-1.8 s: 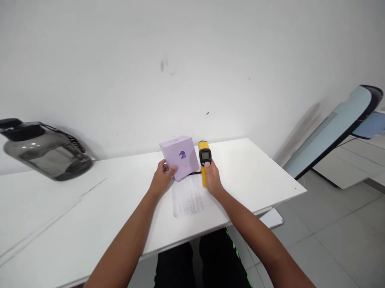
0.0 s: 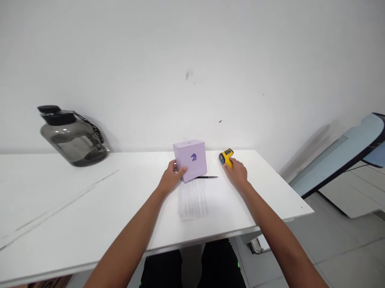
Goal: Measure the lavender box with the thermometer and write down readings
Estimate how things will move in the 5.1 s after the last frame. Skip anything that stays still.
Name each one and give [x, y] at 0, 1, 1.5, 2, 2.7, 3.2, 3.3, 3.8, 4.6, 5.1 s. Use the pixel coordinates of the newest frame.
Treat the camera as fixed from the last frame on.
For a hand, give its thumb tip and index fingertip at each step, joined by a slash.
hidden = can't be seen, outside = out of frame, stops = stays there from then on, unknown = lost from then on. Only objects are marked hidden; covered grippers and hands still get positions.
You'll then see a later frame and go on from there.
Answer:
black pen: [206, 177] [208, 189] [204, 183] [224, 183] [219, 179] [219, 178] [218, 178] [218, 178] [219, 174] [217, 188]
right hand: [226, 163]/[229, 158] [211, 181]/[210, 176] [205, 183]/[207, 178] [209, 176]/[206, 183] [206, 180]/[211, 188] [206, 180]/[212, 188] [206, 180]/[212, 188] [206, 179]/[212, 188] [209, 171]/[211, 183] [212, 183]/[207, 180]

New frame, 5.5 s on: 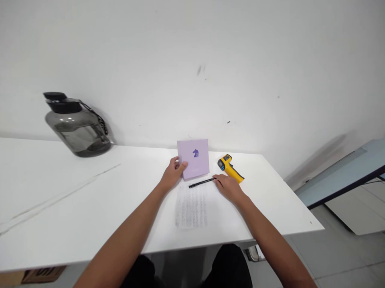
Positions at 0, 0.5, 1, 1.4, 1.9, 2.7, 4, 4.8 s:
yellow infrared thermometer: [229, 168] [229, 168] [229, 168] [227, 164] [261, 155] [203, 167] [209, 163] [209, 163]
black pen: [203, 182] [209, 175] [214, 173] [220, 175] stops
right hand: [215, 179]/[211, 178] [214, 176]/[213, 175] [219, 174]/[219, 172] [227, 169]/[231, 161] [234, 161]/[240, 156] [196, 178]/[201, 174] [201, 173]/[206, 161] [200, 173]/[205, 161]

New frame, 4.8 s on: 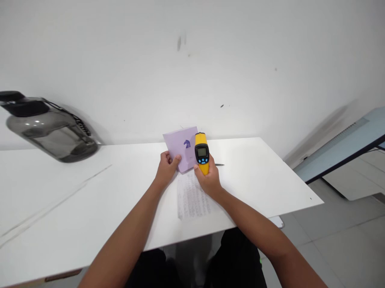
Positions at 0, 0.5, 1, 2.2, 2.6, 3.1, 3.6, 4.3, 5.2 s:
yellow infrared thermometer: [202, 154] [202, 154] [199, 155] [219, 148] [218, 152] stops
black pen: [219, 165] [219, 165] [219, 165] [219, 165] [213, 163] [227, 144] [220, 177] [219, 174] [221, 174]
right hand: [195, 164]/[199, 151] [194, 166]/[199, 151] [193, 169]/[198, 154] [220, 152]/[224, 146] [226, 157]/[225, 157] [227, 150]/[227, 152] [208, 168]/[210, 180] [205, 174]/[214, 182] [206, 173]/[215, 181]

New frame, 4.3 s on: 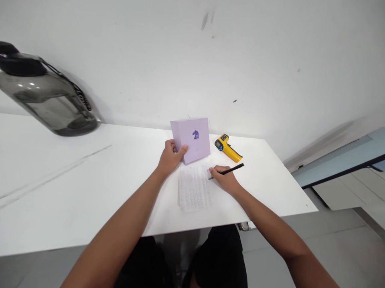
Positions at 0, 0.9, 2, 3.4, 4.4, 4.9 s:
yellow infrared thermometer: [227, 149] [227, 149] [227, 149] [209, 154] [212, 148] [211, 149]
black pen: [227, 171] [228, 172] [206, 176] [204, 179] stops
right hand: [209, 169]/[217, 178] [210, 168]/[218, 178] [213, 169]/[207, 160] [201, 164]/[203, 159] [204, 160]/[210, 148] [203, 160]/[208, 149]

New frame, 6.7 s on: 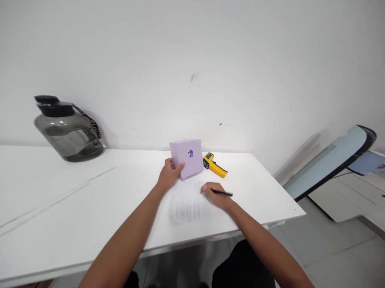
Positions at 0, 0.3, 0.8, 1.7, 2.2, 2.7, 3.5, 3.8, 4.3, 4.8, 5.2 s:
yellow infrared thermometer: [214, 166] [214, 166] [214, 166] [214, 166] [214, 166] [214, 166] [210, 163] [211, 164] [205, 169] stops
black pen: [218, 192] [217, 186] [216, 186] [217, 184] [217, 184] [211, 174] [190, 186] stops
right hand: [205, 184]/[203, 191] [202, 184]/[204, 191] [200, 187]/[204, 195] [202, 185]/[205, 192] [202, 184]/[206, 193] [200, 177]/[204, 184] [209, 169]/[211, 163] [210, 169]/[216, 162] [199, 177]/[201, 177] [198, 180]/[201, 179] [197, 180]/[197, 175]

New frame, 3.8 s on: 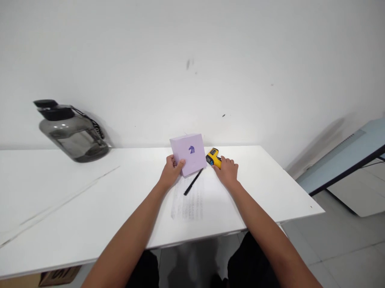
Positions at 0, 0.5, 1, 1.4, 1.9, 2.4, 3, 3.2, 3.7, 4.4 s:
yellow infrared thermometer: [215, 159] [206, 166] [205, 167] [204, 167] [213, 159] [217, 156] [217, 161] [216, 161] [220, 165] [220, 165]
black pen: [193, 182] [193, 182] [193, 182] [193, 182] [193, 182] [193, 182] [193, 182] [193, 182] [191, 183] [221, 185]
right hand: [215, 164]/[221, 157] [200, 175]/[203, 175] [200, 178]/[204, 176] [198, 178]/[199, 172] [205, 171]/[212, 157] [214, 160]/[220, 152] [216, 167]/[220, 160] [214, 169]/[214, 165] [200, 181]/[196, 180] [203, 182]/[205, 194]

